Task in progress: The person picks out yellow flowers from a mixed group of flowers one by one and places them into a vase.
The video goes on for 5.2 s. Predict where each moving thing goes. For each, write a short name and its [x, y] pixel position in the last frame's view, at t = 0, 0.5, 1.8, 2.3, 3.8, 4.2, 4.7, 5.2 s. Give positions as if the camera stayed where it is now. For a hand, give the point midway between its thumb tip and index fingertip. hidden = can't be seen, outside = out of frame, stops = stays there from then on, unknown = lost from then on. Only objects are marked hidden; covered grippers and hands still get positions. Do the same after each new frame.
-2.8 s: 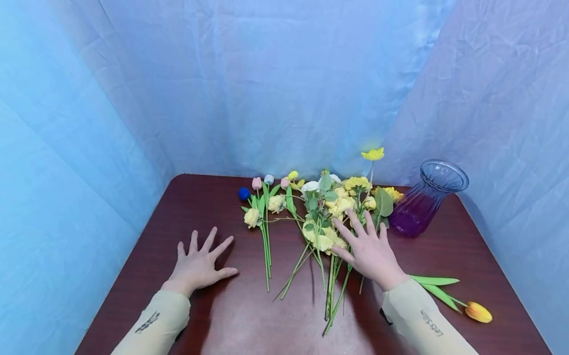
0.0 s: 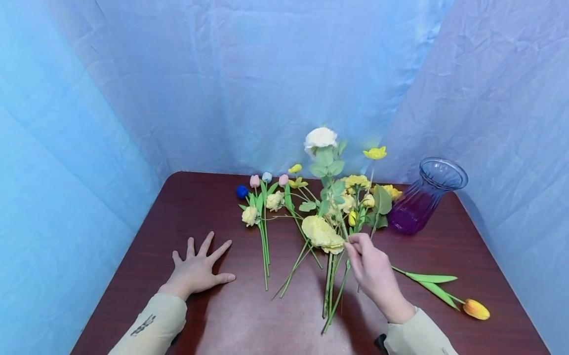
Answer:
white rose with leafy stem: [331, 185] [439, 170] [437, 225] [433, 229] stops
bunch of blue and pink tulips: [262, 221] [262, 221] [262, 221] [262, 221] [247, 223] stops
right hand: [350, 242] [412, 232] [428, 267] [414, 256] [335, 254] [330, 257] [335, 267] [333, 269]

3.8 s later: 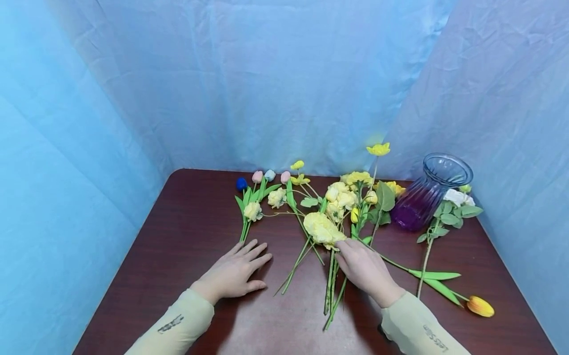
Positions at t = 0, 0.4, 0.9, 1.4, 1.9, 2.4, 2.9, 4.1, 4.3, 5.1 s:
pale yellow flower and cream tulip bunch: [313, 239] [313, 239] [313, 239] [313, 239] [313, 239] [313, 239] [313, 239] [310, 232] [310, 232] [302, 220]
left hand: [270, 269] [276, 275] [275, 283] unknown
right hand: [337, 251] [332, 254] [336, 265] [335, 266] [339, 265] [335, 260] [334, 261] stops

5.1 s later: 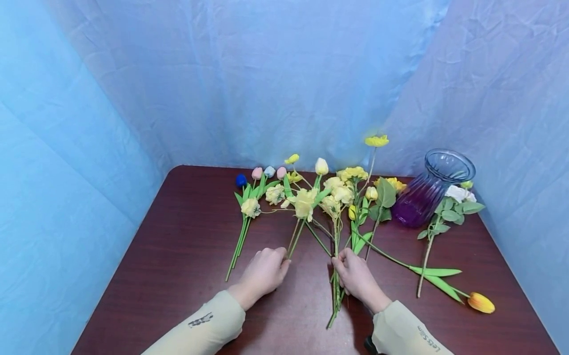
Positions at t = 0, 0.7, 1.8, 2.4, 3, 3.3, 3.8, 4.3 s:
branching yellow poppy stem: [336, 208] [335, 205] [330, 200] [322, 195] [321, 186] [320, 185] [325, 191] [325, 192]
yellow carnation: [353, 197] [353, 195] [347, 200] [340, 199] [337, 200] [331, 202] [326, 203] [323, 203]
pale yellow flower and cream tulip bunch: [302, 217] [241, 208] [230, 219] stops
left hand: [288, 263] [242, 252] [229, 252] [289, 264] [329, 263] [328, 266] [320, 263] [316, 262]
right hand: [336, 261] [335, 260] [333, 258] [328, 257] [323, 257] [321, 256] [325, 253] [326, 254]

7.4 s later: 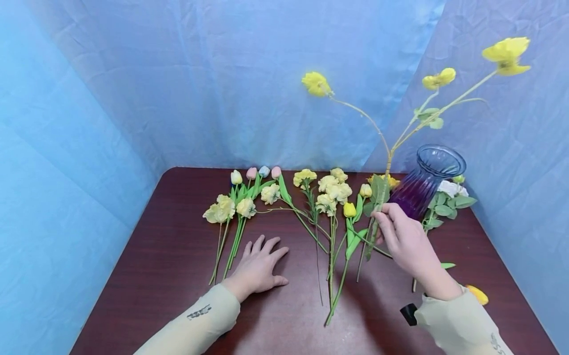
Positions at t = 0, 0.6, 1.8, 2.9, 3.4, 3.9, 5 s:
branching yellow poppy stem: [390, 158] [430, 143] [474, 68] [453, 115] [443, 148] [431, 152] [431, 152]
right hand: [376, 215] [404, 202] [457, 133] [438, 157] [439, 154] [448, 156] [326, 226]

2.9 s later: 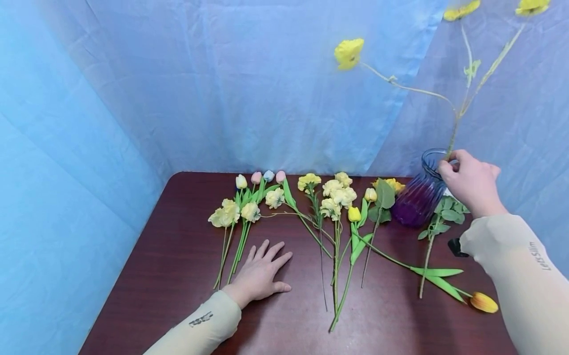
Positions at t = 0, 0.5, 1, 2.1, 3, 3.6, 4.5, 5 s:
branching yellow poppy stem: [458, 118] [448, 151] [435, 156] stops
yellow carnation: [319, 219] [319, 219] [319, 219] [319, 219] [319, 218] [319, 215] [320, 183] [318, 170]
right hand: [444, 161] [444, 158] [453, 160] [330, 230] [323, 238] [324, 227] [332, 196] [347, 175]

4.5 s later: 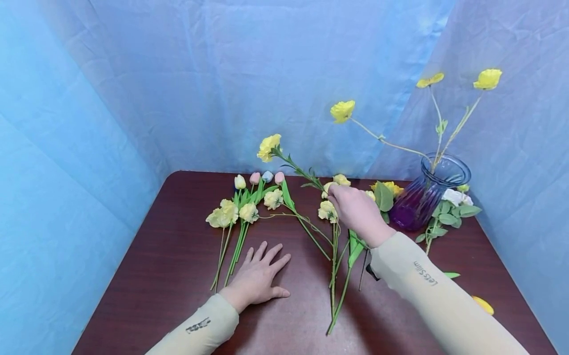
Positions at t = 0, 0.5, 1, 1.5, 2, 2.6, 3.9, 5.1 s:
yellow carnation: [320, 185] [319, 173] [323, 172] [353, 153] [407, 137] [456, 144] [460, 155] [462, 158]
right hand: [332, 199] [347, 178] [351, 170] [388, 154] [417, 145] [454, 152] [466, 169] [353, 187]

